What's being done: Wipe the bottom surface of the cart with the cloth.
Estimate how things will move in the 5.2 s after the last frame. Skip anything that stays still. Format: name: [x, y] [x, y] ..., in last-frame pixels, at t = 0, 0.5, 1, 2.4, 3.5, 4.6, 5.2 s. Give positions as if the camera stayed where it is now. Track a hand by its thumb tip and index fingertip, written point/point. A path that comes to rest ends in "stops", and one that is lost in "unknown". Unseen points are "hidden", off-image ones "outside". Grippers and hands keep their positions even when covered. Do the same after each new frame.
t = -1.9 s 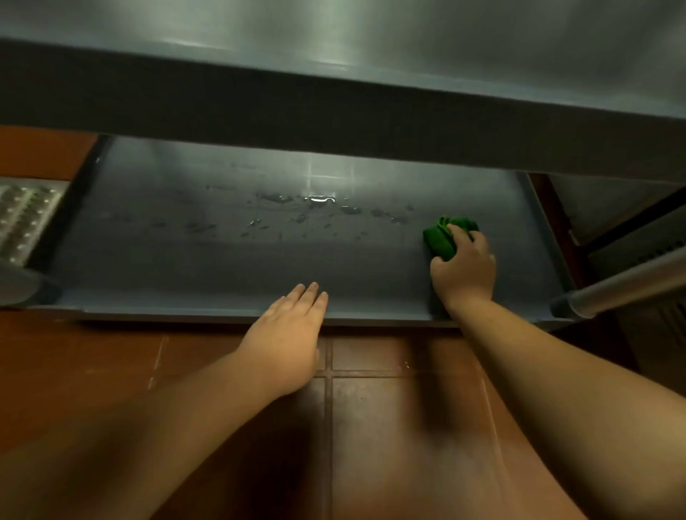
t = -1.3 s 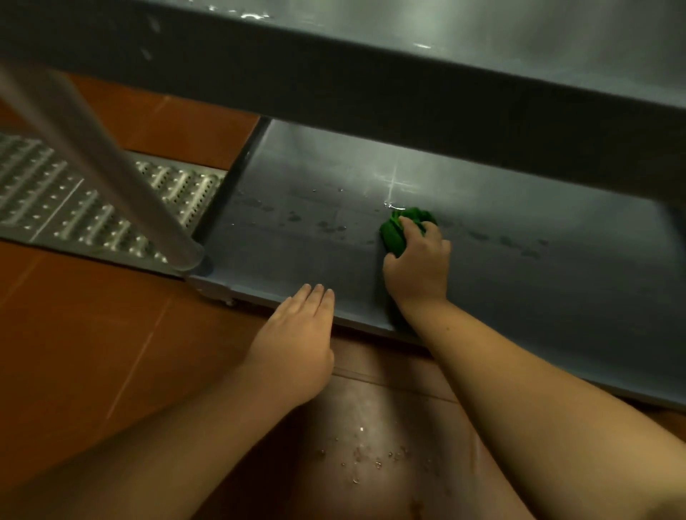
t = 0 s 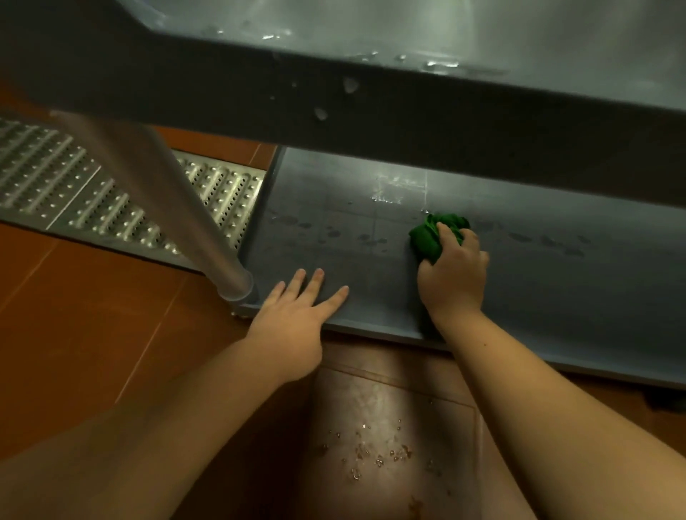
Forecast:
green cloth: [436, 235] [302, 209] [341, 210] outside outside [591, 215] outside
left hand: [310, 329]/[347, 276] [308, 337]/[331, 305] [308, 328]/[339, 283] [592, 326]/[571, 276] [485, 279]/[479, 244] [497, 284]/[499, 247] [579, 300]/[576, 262]
right hand: [428, 261]/[441, 225] [297, 237]/[304, 196] [353, 233]/[353, 195] outside outside [590, 238]/[598, 207] outside

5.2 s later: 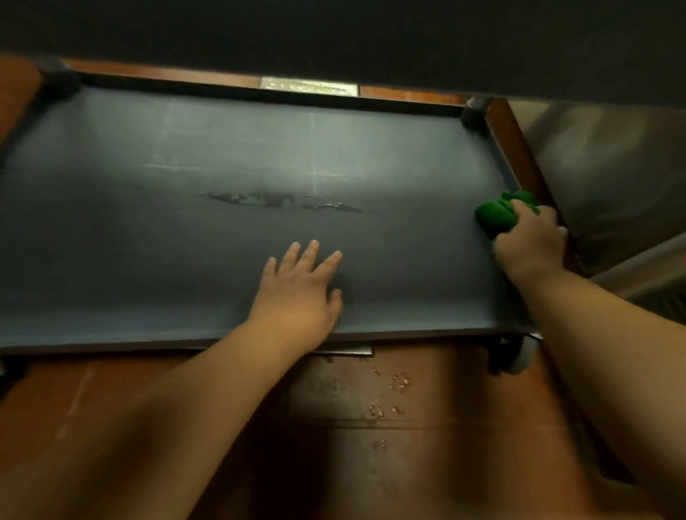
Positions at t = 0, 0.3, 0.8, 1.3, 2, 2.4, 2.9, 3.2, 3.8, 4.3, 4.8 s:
green cloth: [502, 212] [496, 210] [416, 197] [287, 184] [57, 176] [72, 170] [250, 167] [381, 170] [492, 179] [490, 182] [335, 172]
left hand: [339, 286]/[337, 244] [311, 284]/[312, 240] [220, 280]/[219, 237] [168, 299]/[175, 252] [40, 297]/[56, 253] [40, 297]/[55, 257] [235, 267]/[225, 228] [255, 262]/[236, 231] [403, 272]/[388, 231] [244, 280]/[236, 240] [206, 279]/[205, 236]
right hand: [507, 235]/[518, 203] [497, 233]/[511, 202] [414, 221]/[426, 188] [285, 206]/[294, 171] [61, 206]/[62, 161] [94, 190]/[78, 152] [267, 185]/[259, 150] [393, 187]/[391, 157] [500, 194]/[501, 170] [496, 199]/[502, 174] [336, 193]/[342, 163]

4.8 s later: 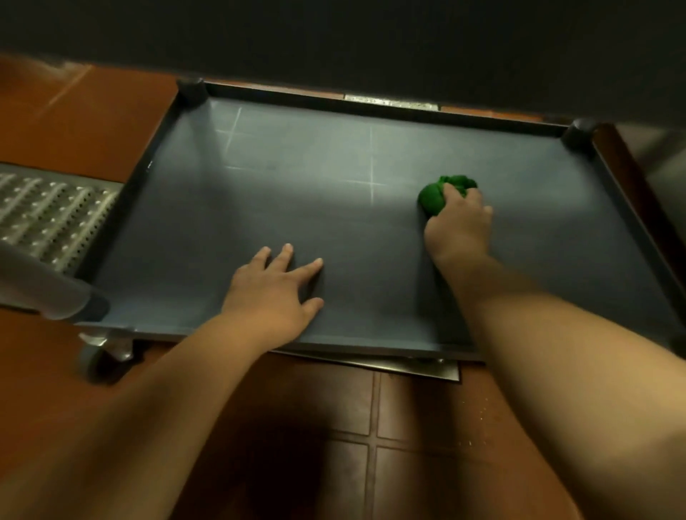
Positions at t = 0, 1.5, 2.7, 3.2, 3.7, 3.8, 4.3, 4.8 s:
green cloth: [443, 194] [299, 206] [622, 287] [535, 279] [456, 271] [434, 270] [301, 260] [187, 258]
left hand: [324, 292]/[322, 250] [221, 280]/[218, 240] [496, 328]/[465, 274] [416, 343]/[405, 283] [268, 333]/[262, 267] [272, 332]/[264, 267] [192, 322]/[171, 273] [128, 331]/[154, 282]
right hand: [444, 215]/[450, 185] [311, 233]/[310, 192] [637, 320]/[640, 273] [526, 312]/[542, 268] [448, 301]/[468, 260] [423, 300]/[446, 259] [291, 291]/[311, 242] [165, 283]/[194, 231]

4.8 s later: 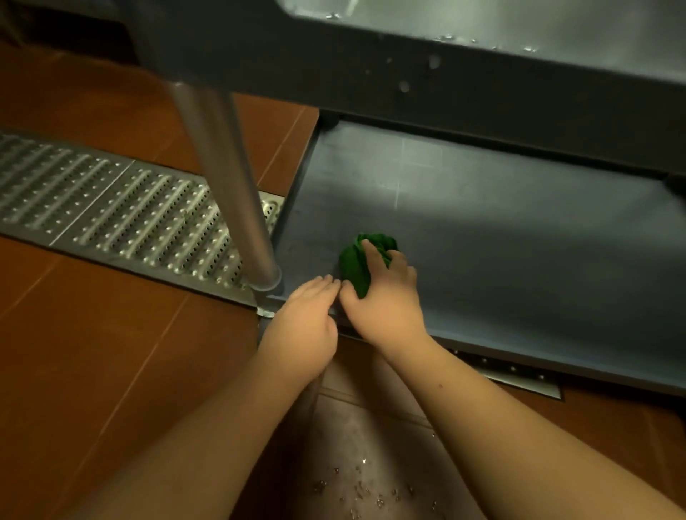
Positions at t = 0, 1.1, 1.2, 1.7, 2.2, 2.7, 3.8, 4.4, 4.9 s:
green cloth: [364, 261] [300, 231] [298, 236] [361, 288] [387, 297] [500, 316] outside outside [518, 326]
left hand: [321, 314]/[337, 278] [279, 281]/[267, 267] [278, 281]/[265, 266] [284, 281]/[272, 271] [374, 311]/[358, 298] [497, 344]/[484, 328] [618, 364]/[620, 360] [624, 367]/[624, 363] [469, 325]/[478, 303]
right hand: [349, 280]/[369, 239] [294, 245]/[301, 203] [291, 254]/[292, 208] [389, 303]/[364, 267] [414, 317]/[389, 278] [528, 338]/[499, 301] outside outside [535, 345]/[525, 311]

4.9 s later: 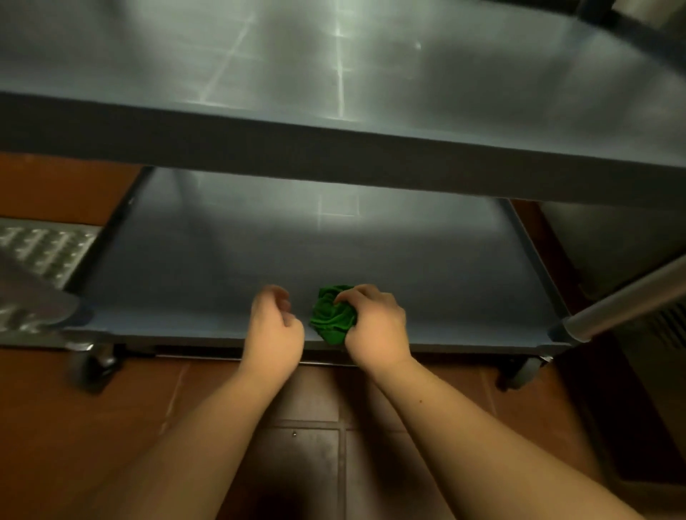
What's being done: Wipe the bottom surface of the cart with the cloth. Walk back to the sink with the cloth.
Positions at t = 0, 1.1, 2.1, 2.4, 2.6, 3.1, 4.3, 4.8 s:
left hand: [283, 323]/[287, 300] [255, 346]/[267, 323] unknown
right hand: [348, 327]/[338, 300] [361, 338]/[337, 296] unknown

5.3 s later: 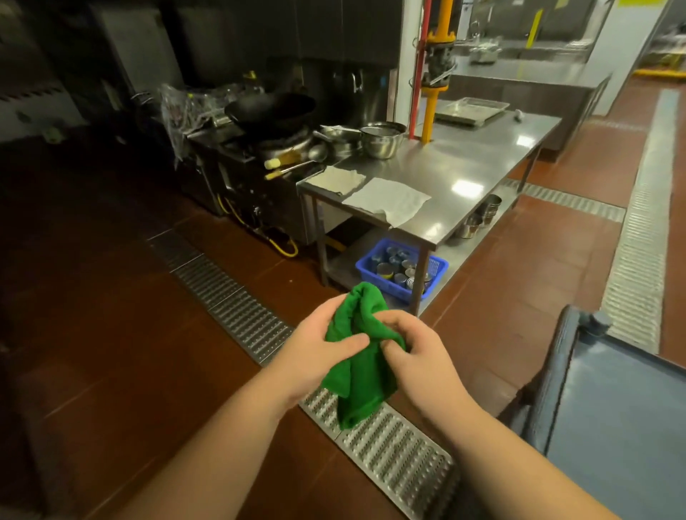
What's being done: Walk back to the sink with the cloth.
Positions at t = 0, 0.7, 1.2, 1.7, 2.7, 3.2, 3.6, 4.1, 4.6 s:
green cloth: [361, 354] [388, 221] [480, 203] [553, 181] outside outside outside outside outside
left hand: [365, 340]/[364, 299] [355, 191]/[355, 192] [469, 163]/[475, 158] [581, 157]/[583, 164] [677, 140]/[673, 139] outside outside outside outside
right hand: [387, 346]/[366, 323] [450, 205]/[447, 203] [532, 212]/[528, 206] [560, 176]/[577, 159] outside outside outside outside outside

